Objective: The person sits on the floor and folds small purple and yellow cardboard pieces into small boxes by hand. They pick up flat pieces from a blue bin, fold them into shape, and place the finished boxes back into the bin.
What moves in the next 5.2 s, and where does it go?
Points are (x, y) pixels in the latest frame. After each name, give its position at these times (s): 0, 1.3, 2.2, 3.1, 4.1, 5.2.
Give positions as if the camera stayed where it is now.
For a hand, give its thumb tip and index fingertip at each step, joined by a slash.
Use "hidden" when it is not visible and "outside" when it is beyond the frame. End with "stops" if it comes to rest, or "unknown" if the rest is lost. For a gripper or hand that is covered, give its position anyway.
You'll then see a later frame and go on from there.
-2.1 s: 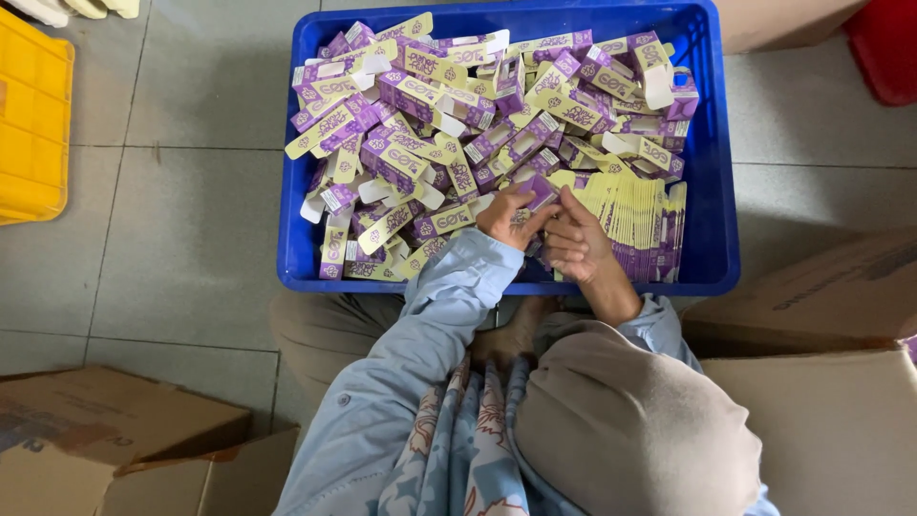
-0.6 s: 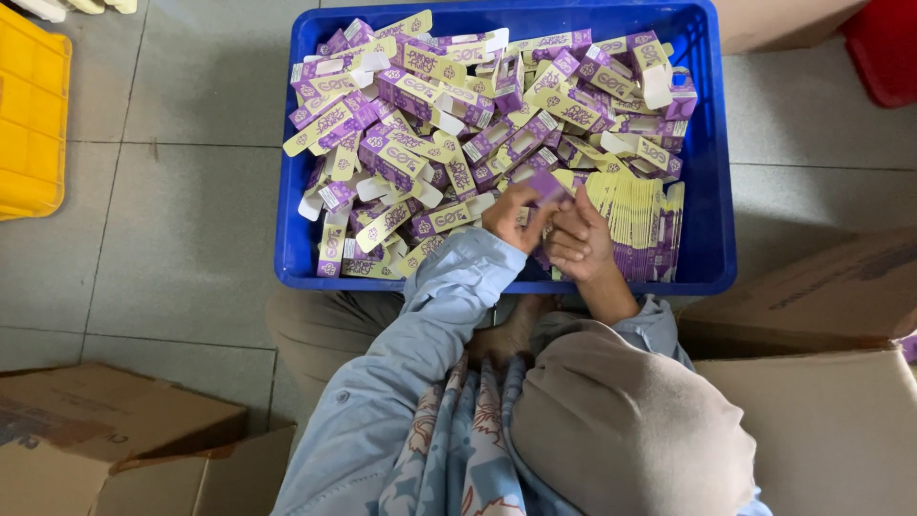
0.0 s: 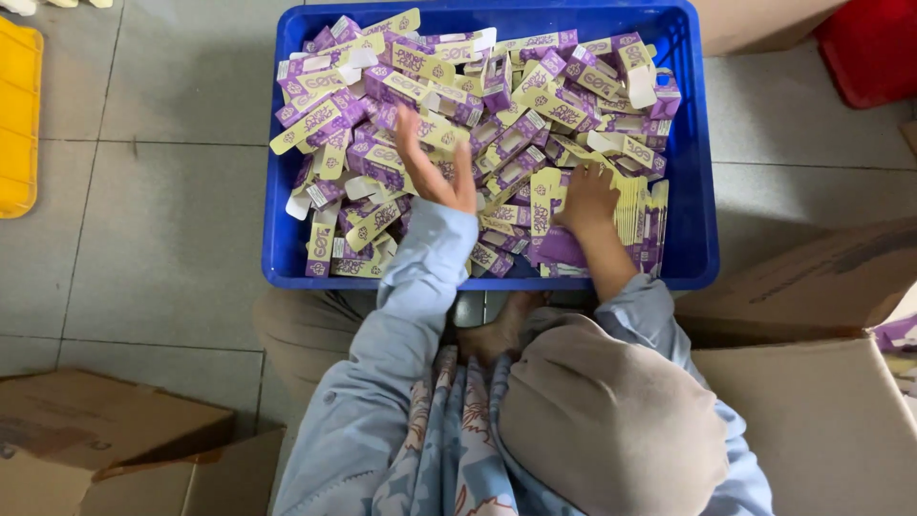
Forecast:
small purple and yellow box: (552, 212) (565, 177) (548, 188) (545, 185) (542, 191) (550, 209)
left hand: (463, 137)/(417, 107) (552, 170)/(546, 173) (557, 209)/(541, 201) (562, 204)/(533, 170) (560, 207)/(540, 156) (566, 218)/(560, 184)
right hand: (554, 221)/(582, 170) (590, 163)/(586, 170) (545, 185)/(553, 194) (538, 215)/(548, 169) (563, 190)/(565, 169) (566, 200)/(580, 187)

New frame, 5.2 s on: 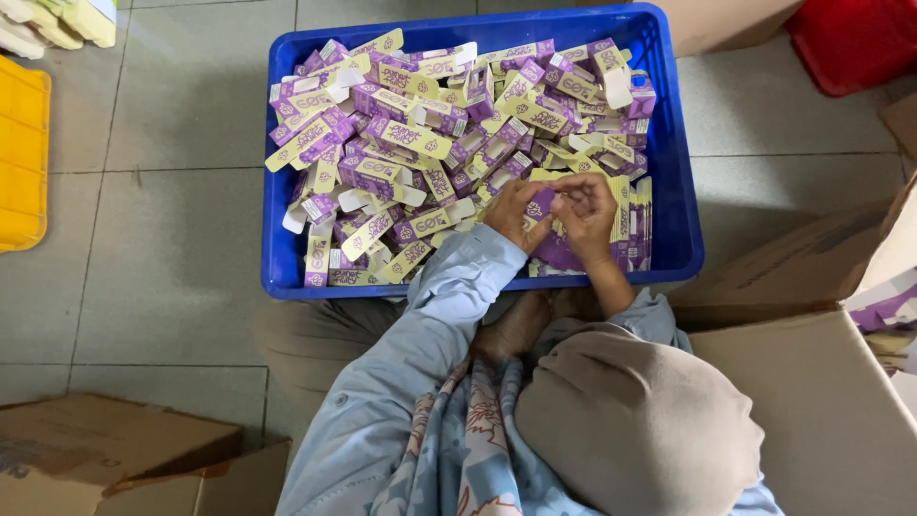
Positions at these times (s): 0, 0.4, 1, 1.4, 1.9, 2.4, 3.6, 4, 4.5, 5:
small purple and yellow box: (539, 206) (537, 208) (535, 212) (537, 215) (535, 220) (536, 222) (503, 204) (509, 208) (538, 184) (546, 197)
left hand: (555, 214)/(546, 182) (550, 225)/(539, 201) (549, 222)/(533, 212) (544, 228)/(535, 215) (548, 235)/(536, 219) (550, 237)/(538, 221) (486, 174)/(487, 177) (487, 185)/(516, 195) (501, 173)/(515, 182) (555, 217)/(529, 188)
right hand: (553, 197)/(566, 184) (535, 215)/(541, 217) (544, 216)/(552, 205) (534, 226)/(538, 210) (544, 220)/(545, 211) (548, 220)/(547, 221) (560, 206)/(565, 177) (526, 230)/(531, 208) (539, 218)/(541, 197) (569, 197)/(562, 205)

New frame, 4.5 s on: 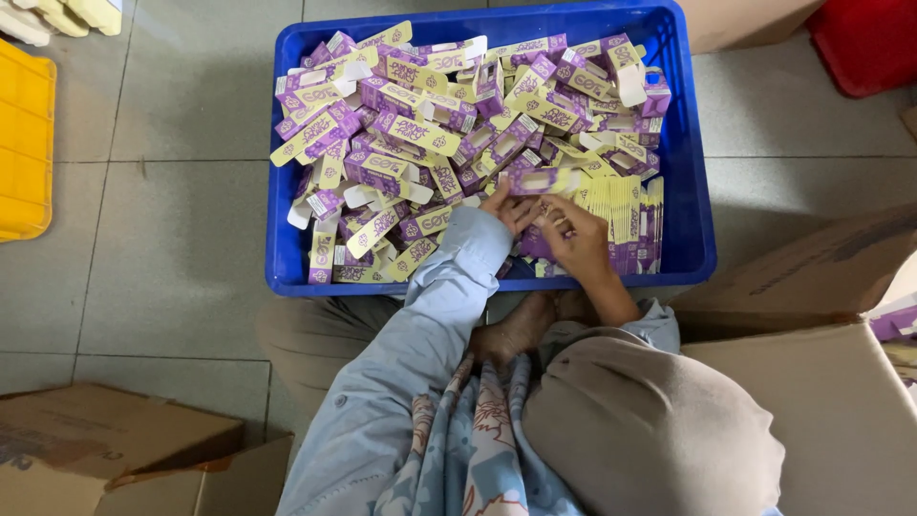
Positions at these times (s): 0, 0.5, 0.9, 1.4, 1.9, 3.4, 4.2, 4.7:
small purple and yellow box: (542, 182) (550, 195) (553, 203) (558, 206) (556, 197) (470, 125) stops
small purple and yellow box: hidden hidden hidden hidden hidden (553, 204) (541, 195) (558, 179)
left hand: (505, 171)/(519, 180) (559, 216)/(533, 186) (566, 213)/(547, 210) (561, 219)/(548, 213) (560, 213)/(540, 193) (540, 190)/(535, 184) (551, 221)/(535, 221) (553, 222)/(536, 204)
right hand: (542, 217)/(544, 197) (573, 196)/(566, 204) (575, 191)/(585, 223) (583, 194)/(583, 229) (589, 186)/(588, 214) (571, 188)/(569, 183) (544, 197)/(547, 199) (589, 171)/(582, 173)

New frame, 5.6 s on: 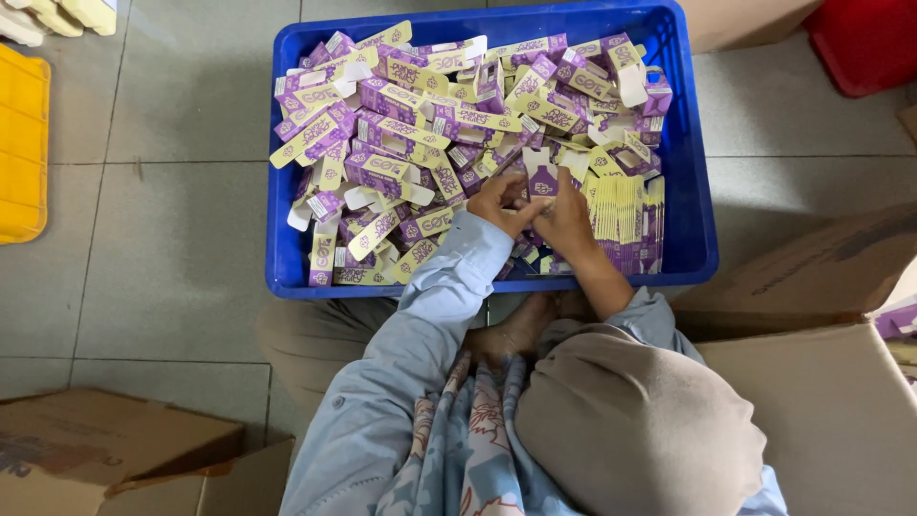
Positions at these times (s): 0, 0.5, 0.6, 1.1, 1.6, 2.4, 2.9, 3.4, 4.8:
small purple and yellow box: (540, 179) (531, 177) (533, 180) (541, 192) (548, 200) stops
left hand: (548, 201)/(521, 178) (541, 197)/(512, 158) (545, 201)/(519, 158) (550, 211)/(532, 173) (560, 219)/(548, 181) (548, 216)/(553, 197) (546, 217)/(550, 203) (541, 216)/(549, 209) (524, 205)/(538, 191)
right hand: (526, 207)/(544, 178) (534, 207)/(554, 155) (539, 208)/(551, 161) (551, 192)/(559, 160) (551, 202)/(558, 185) (550, 207)/(571, 195) (546, 218)/(552, 203) (554, 212)/(553, 216) (545, 211)/(548, 208)

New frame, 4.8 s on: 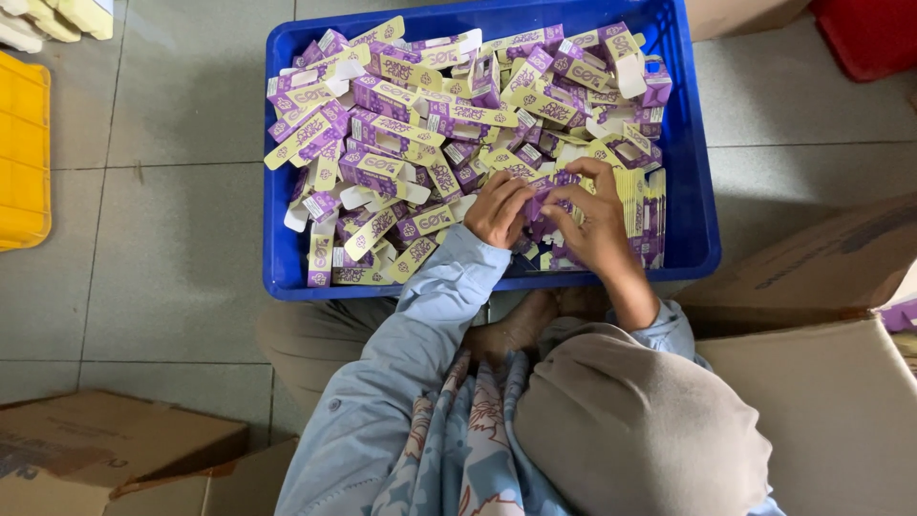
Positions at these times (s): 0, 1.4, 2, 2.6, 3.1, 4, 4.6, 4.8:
small purple and yellow box: (552, 196) (508, 194) (462, 160) (449, 188) stops
small purple and yellow box: hidden hidden (551, 192) (562, 167) (550, 172) (564, 145) (533, 174) (530, 164)
left hand: (522, 200)/(536, 185) (487, 166)/(499, 176) (464, 151)/(418, 135) (539, 186)/(540, 172) (554, 169)/(552, 162) (571, 194)/(546, 172) (555, 179)/(535, 155) (551, 178)/(531, 176)
right hand: (543, 205)/(547, 202) (529, 213)/(530, 199) (555, 215)/(555, 197) (560, 172)/(572, 169) (567, 155)/(567, 163) (595, 140)/(589, 143) (568, 157)/(554, 179) (550, 177)/(557, 151)

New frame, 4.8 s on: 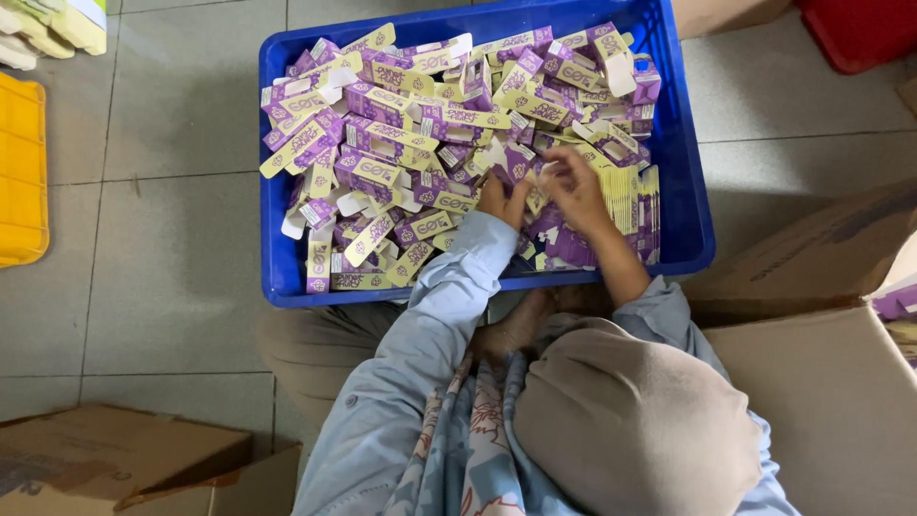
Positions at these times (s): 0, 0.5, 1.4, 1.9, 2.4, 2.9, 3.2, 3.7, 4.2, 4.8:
small purple and yellow box: (517, 166) (530, 172) (538, 188) (539, 192) (540, 194) (537, 179) (540, 183) (548, 192) (540, 177) (539, 177)
left hand: (538, 180)/(520, 178) (540, 188)/(510, 145) (540, 194)/(521, 151) (541, 199)/(520, 154) (542, 204)/(532, 165) (538, 199)/(542, 185) (535, 196)/(550, 189) (537, 211)/(565, 202) (538, 197)/(545, 184) (540, 198)/(539, 184)
right hand: (538, 178)/(544, 152) (542, 171)/(546, 142) (543, 175)/(543, 147) (542, 179)/(553, 160) (539, 179)/(548, 161) (546, 182)/(544, 169) (557, 180)/(548, 170) (562, 189)/(570, 177) (555, 181)/(550, 175) (542, 186)/(555, 179)

